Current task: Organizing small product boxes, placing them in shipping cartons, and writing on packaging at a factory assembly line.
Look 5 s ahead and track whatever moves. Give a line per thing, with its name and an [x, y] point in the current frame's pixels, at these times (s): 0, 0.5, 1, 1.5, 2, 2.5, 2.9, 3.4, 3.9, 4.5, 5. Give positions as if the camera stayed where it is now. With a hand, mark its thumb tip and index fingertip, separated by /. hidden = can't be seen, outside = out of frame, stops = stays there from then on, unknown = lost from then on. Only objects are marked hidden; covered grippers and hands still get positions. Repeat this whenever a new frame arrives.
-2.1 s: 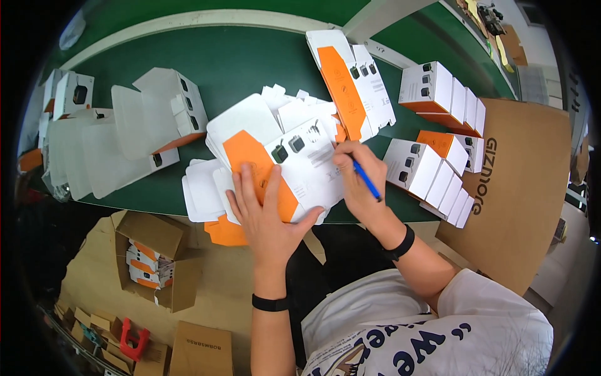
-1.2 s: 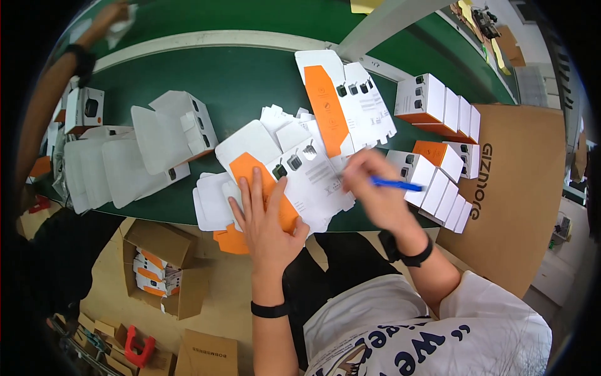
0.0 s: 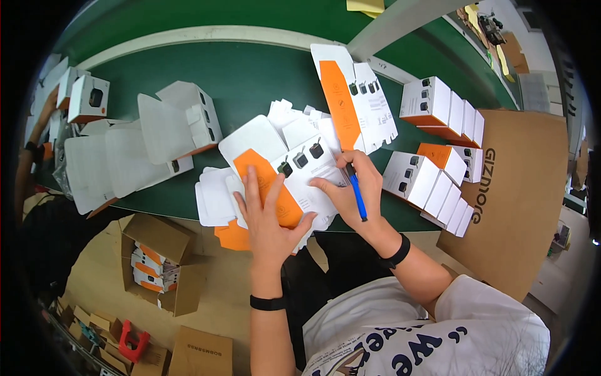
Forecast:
blue pen: [357, 192] [344, 192] [349, 203] [438, 186] [335, 203] [351, 193] [377, 178] [350, 198] [335, 195] [356, 184] [415, 182]
flat white and orange box blank: [285, 177] [282, 178] [274, 177] [364, 109] [364, 109] [364, 109] [364, 109] hidden hidden hidden hidden
flat white and orange box blank: hidden hidden hidden [275, 172] [275, 172] [274, 174] [286, 176] [364, 108] [364, 108] [364, 108] hidden
flat white and orange box blank: hidden hidden hidden hidden hidden hidden hidden [272, 166] [272, 166] [277, 174] [366, 108]
left hand: [310, 214]/[283, 176] [308, 216]/[249, 190] [281, 214]/[243, 202] [312, 214]/[294, 171] [310, 211]/[294, 168] [294, 204]/[247, 182] [282, 215]/[245, 193] [304, 218]/[284, 184] [305, 218]/[287, 184] [302, 218]/[260, 190] [319, 193]/[286, 164]
right hand: [318, 179]/[339, 168] [308, 190]/[335, 166] [310, 197]/[333, 175] [416, 141]/[397, 147] [300, 201]/[317, 201] [325, 174]/[334, 167] [334, 171]/[353, 164] [313, 192]/[319, 197] [298, 191]/[316, 194] [314, 179]/[332, 165] [382, 147]/[370, 148]

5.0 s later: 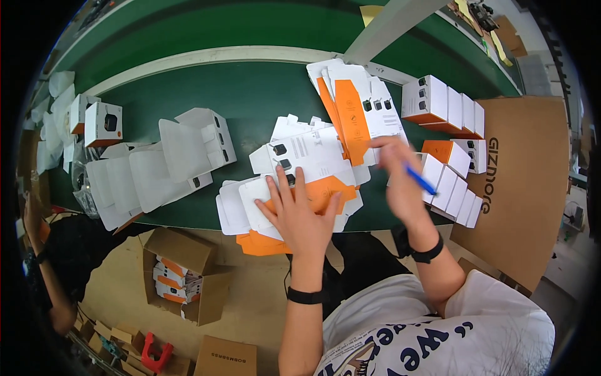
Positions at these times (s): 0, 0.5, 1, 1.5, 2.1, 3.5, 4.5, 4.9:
blue pen: [419, 179] [333, 179] [349, 200] [337, 197] [342, 196] [345, 186] [349, 177] [463, 155]
flat white and orange box blank: [305, 177] [295, 182] [281, 193] [281, 194] [281, 197] [374, 114] [374, 114] hidden
flat white and orange box blank: hidden hidden hidden hidden hidden [284, 181] [287, 190] [373, 115]
left hand: [332, 196]/[299, 172] [311, 220]/[291, 204] [314, 225]/[291, 191] [316, 226]/[293, 190] [321, 227]/[292, 191] [310, 220]/[293, 171] [317, 221]/[257, 197] [327, 208]/[293, 174]
right hand: [385, 149]/[375, 150] [315, 174]/[318, 160] [319, 204]/[320, 206] [307, 204]/[324, 201] [316, 188]/[330, 178] [312, 198]/[327, 196] [317, 175]/[340, 169] [447, 109]/[435, 120]

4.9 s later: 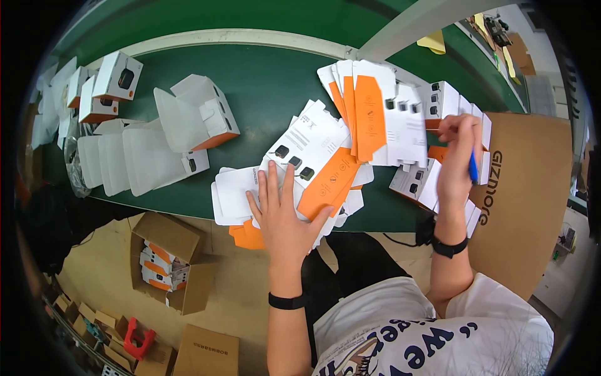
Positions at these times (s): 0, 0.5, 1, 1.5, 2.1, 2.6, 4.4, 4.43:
blue pen: [472, 165] [339, 180] [295, 161] [296, 174] [341, 191] [339, 203] [352, 219] [352, 220]
flat white and orange box blank: [315, 164] [303, 173] [299, 189] [275, 207] [277, 203] [279, 206] [365, 117] [365, 117]
stack of flat box blanks: [249, 199] [249, 199] [255, 208] [254, 206] [265, 188] [264, 192] [258, 182] [258, 183]
left hand: [326, 206]/[294, 167] [309, 226]/[302, 185] [292, 240]/[293, 233] [277, 235]/[270, 226] [279, 223]/[261, 221] [279, 224]/[262, 221] [258, 212]/[256, 215] [258, 212]/[256, 215]
right hand: [461, 118]/[447, 127] [332, 175]/[323, 162] [303, 168]/[283, 152] [292, 193]/[288, 166] [306, 217]/[325, 208] [302, 217]/[322, 213] [318, 234]/[335, 230] [318, 234]/[335, 230]

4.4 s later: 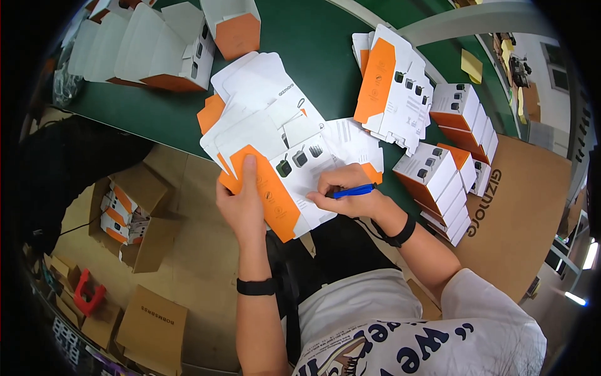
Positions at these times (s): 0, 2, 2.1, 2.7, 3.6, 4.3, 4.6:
blue pen: [352, 191] [348, 167] [347, 166] [358, 169] [408, 169] [424, 161] [451, 195]
flat white and orange box blank: [284, 177] [390, 84] [390, 84] [390, 84] hidden hidden hidden
flat white and orange box blank: hidden [271, 146] [273, 147] [271, 144] [428, 75] stops
flat white and orange box blank: hidden hidden hidden hidden [272, 158] [335, 121] [354, 98]
flat white and orange box blank: hidden hidden hidden hidden hidden [271, 178] [282, 168]
stack of flat box blanks: [258, 122] [259, 110] [260, 112] [260, 112] [263, 117] [253, 126] [258, 125]
left hand: [247, 157]/[242, 163] [261, 161]/[230, 162] [261, 161]/[231, 163] [259, 160]/[230, 163] [255, 164]/[217, 164] [245, 168]/[228, 164] [250, 168]/[234, 166]
right hand: [311, 198]/[330, 198] [306, 170]/[323, 175] [303, 168]/[324, 173] [315, 155]/[334, 154] [378, 135]/[364, 138] [381, 153]/[411, 144] [403, 158]/[438, 162]

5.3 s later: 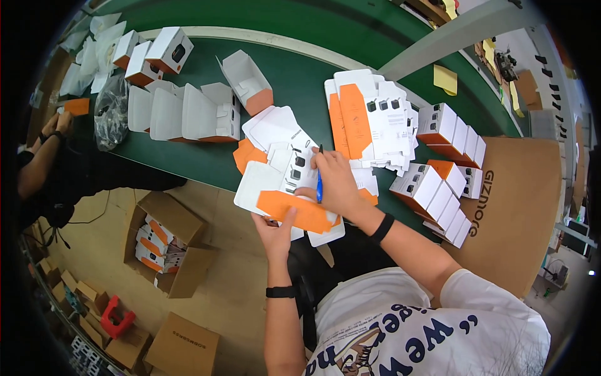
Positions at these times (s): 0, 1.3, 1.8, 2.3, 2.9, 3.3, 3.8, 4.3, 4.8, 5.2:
blue pen: [319, 182] [326, 188] [326, 171] [419, 148] [341, 175] [339, 179] [320, 174] [439, 162] [344, 176] [350, 179]
flat white and orange box blank: [291, 191] [282, 191] [288, 187] [356, 130] [375, 112] [375, 112] [375, 112] hidden hidden hidden
flat white and orange box blank: hidden hidden hidden [287, 184] [281, 188] [280, 189] [279, 187] [383, 116] [378, 122] [378, 122]
left hand: [288, 207]/[264, 195] [284, 200]/[259, 196] [260, 202]/[257, 194] [268, 197]/[262, 193] [279, 195]/[257, 197] [277, 194]/[256, 198] [258, 199]/[258, 198] [281, 191]/[261, 194] stops
right hand: [303, 184]/[316, 169] [300, 191]/[317, 172] [307, 176]/[326, 159] [389, 130]/[406, 133] [306, 186]/[322, 184] [308, 187]/[321, 184] [298, 172]/[322, 160] [416, 126]/[422, 128] [312, 185]/[326, 187] [314, 179]/[321, 178]

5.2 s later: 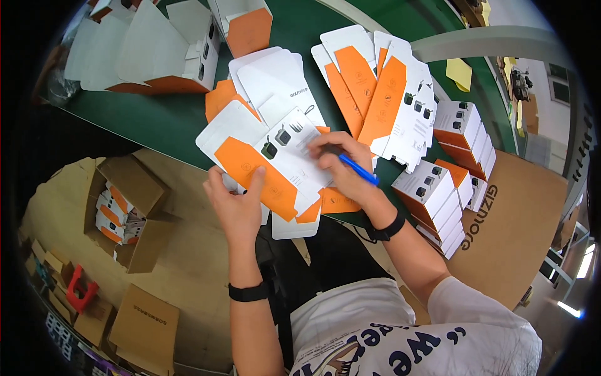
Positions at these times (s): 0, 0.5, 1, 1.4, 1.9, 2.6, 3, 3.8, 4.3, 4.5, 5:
blue pen: [356, 167] [339, 155] [427, 190] [417, 203] [337, 176] [332, 180] [358, 181] [318, 220] [367, 278] [268, 228] [346, 172]
flat white and orange box blank: [266, 160] [268, 161] [406, 111] [406, 111] [406, 111] [406, 111] [406, 111] hidden hidden hidden hidden
flat white and orange box blank: hidden hidden [279, 172] [263, 152] [274, 153] [270, 156] [289, 155] [420, 117] stops
flat white and orange box blank: [338, 195] [338, 195] [338, 195] [338, 195] [338, 195] [338, 195] [330, 195] [319, 195] [364, 211] [291, 159] [284, 141]
stack of flat box blanks: [268, 111] [261, 106] [259, 115] [262, 103] [262, 103] [262, 103] [262, 109] [233, 164] [237, 169] [254, 121] [271, 110]
left hand: [261, 169]/[234, 168] [263, 178]/[235, 168] [247, 172]/[232, 174] [303, 147]/[307, 139] [286, 164]/[278, 131] [287, 167]/[272, 138] [252, 179]/[224, 164] [232, 201]/[222, 186] [234, 211]/[214, 185] [236, 177]/[232, 160] [271, 168]/[249, 140]
right hand: [310, 160]/[319, 160] [305, 139]/[336, 140] [415, 145]/[398, 150] [417, 172]/[385, 164] [300, 177]/[318, 179] [313, 162]/[325, 153] [331, 160]/[363, 164] [323, 226]/[312, 203] [360, 255]/[373, 230] [271, 206]/[278, 189] [302, 164]/[314, 166]

